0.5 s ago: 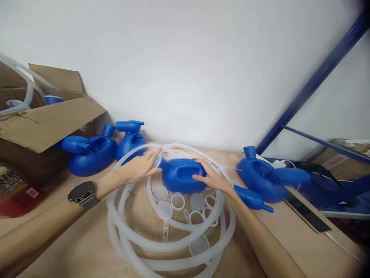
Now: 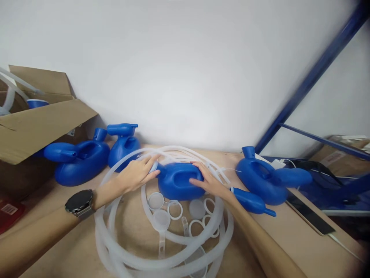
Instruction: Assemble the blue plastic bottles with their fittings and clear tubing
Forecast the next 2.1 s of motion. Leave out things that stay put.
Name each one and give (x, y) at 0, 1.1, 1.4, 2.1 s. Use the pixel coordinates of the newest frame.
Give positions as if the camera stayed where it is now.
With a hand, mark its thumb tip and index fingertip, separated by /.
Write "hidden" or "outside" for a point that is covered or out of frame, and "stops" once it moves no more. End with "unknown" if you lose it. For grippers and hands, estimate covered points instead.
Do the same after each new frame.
left hand: (159, 168)/(159, 155) (161, 174)/(167, 163) (162, 176)/(165, 170) (161, 176)/(165, 171)

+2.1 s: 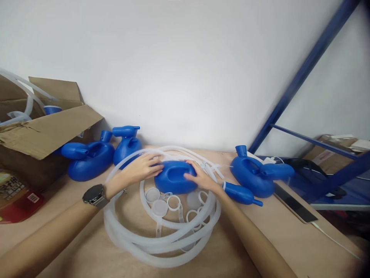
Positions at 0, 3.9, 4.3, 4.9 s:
large blue plastic bottle: (175, 178) hidden (114, 118) (123, 126)
clear tube with end connector: (150, 243) hidden (175, 208) (178, 198)

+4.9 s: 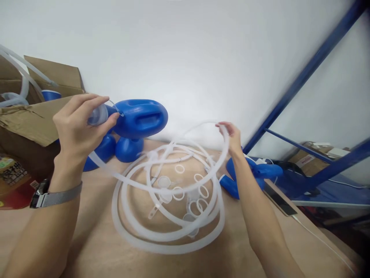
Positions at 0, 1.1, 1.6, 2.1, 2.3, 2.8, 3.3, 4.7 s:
large blue plastic bottle: (140, 119) (131, 143) (115, 164) (102, 182) stops
small blue receiver with white rim: (230, 187) (230, 187) (230, 187) (230, 187) (230, 187) (230, 187) (232, 185) (239, 160)
clear tube with end connector: (185, 189) (203, 175) (211, 190) (217, 189) (219, 187) (220, 203) (220, 220) (217, 217)
left hand: (117, 112)/(109, 98) (114, 119)/(109, 109) unknown
right hand: (224, 125)/(226, 121) (261, 130)/(274, 125) (270, 148)/(287, 136) (276, 146)/(293, 135) (275, 146)/(292, 134) unknown

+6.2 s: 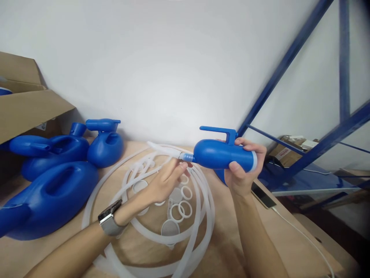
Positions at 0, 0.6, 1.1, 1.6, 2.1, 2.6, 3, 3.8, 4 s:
small blue receiver with white rim: (223, 155) (224, 154) (217, 156) (217, 158) (212, 158) (165, 142) (162, 154) (175, 163) (180, 169)
white plastic ring: (186, 192) (186, 192) (186, 192) (186, 192) (186, 192) (186, 192) (187, 190) (198, 166) (204, 175)
left hand: (184, 161)/(190, 164) (184, 163)/(191, 169) (182, 161)/(175, 179) (187, 165)/(175, 178) (184, 161)/(176, 155) (164, 155)/(156, 117) (159, 165)/(162, 134) (167, 176)/(175, 141) (180, 183)/(182, 143)
right hand: (226, 161)/(243, 151) (227, 160)/(245, 150) (220, 162)/(239, 152) (215, 169)/(239, 157) (213, 163)/(232, 154) (184, 203)/(182, 188) (187, 198)/(185, 188) (191, 178)/(198, 158) (195, 186)/(193, 161)

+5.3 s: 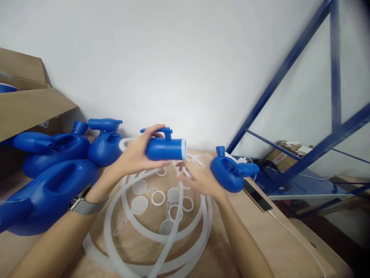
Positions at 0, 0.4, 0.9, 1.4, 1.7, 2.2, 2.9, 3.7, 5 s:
small blue receiver with white rim: (165, 149) (154, 140) (155, 144) (171, 159) (177, 163) (180, 160) (182, 166) (177, 165) (189, 173)
clear tube with end connector: (175, 228) (169, 234) (167, 236) (174, 222) (179, 224) (166, 218) (168, 220) (169, 219) (168, 226)
translucent cap with strap: (139, 205) (139, 205) (145, 202) (191, 161) (197, 164) (199, 157) (199, 157) hidden hidden
left hand: (170, 163)/(165, 126) (160, 156)/(151, 116) (159, 160)/(157, 121) (173, 172)/(174, 135) (180, 172)/(178, 140) (182, 169)/(181, 137) (183, 175)/(180, 146) (182, 173)/(180, 145) (185, 177)/(191, 151)
right hand: (176, 173)/(174, 167) (160, 195)/(157, 185) (141, 219)/(138, 198) (185, 170)/(187, 148) (169, 174)/(188, 143) (195, 168)/(194, 140) (198, 158)/(192, 155) (187, 166)/(184, 152) (195, 160)/(189, 155)

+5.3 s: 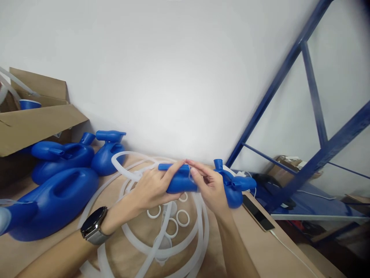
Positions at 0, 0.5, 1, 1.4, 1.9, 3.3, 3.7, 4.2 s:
small blue receiver with white rim: (182, 179) (179, 179) (179, 178) (181, 177) (181, 184) (179, 134) outside (45, 153)
clear tube with end connector: (161, 234) (162, 235) (161, 233) (161, 234) (158, 237) outside outside outside
translucent cap with strap: (191, 173) (190, 174) (191, 177) (192, 180) (194, 182) (201, 133) hidden (42, 135)
left hand: (180, 188)/(183, 160) (181, 188)/(182, 160) (180, 184)/(180, 158) (178, 184)/(181, 161) (178, 189)/(187, 168) (177, 147)/(175, 105) unknown
right hand: (190, 168)/(184, 162) (192, 172)/(186, 173) (190, 171)/(184, 165) (186, 168)/(186, 168) (188, 181)/(191, 178) (187, 179)/(205, 149) (138, 202)/(137, 181) (36, 232)/(58, 187)

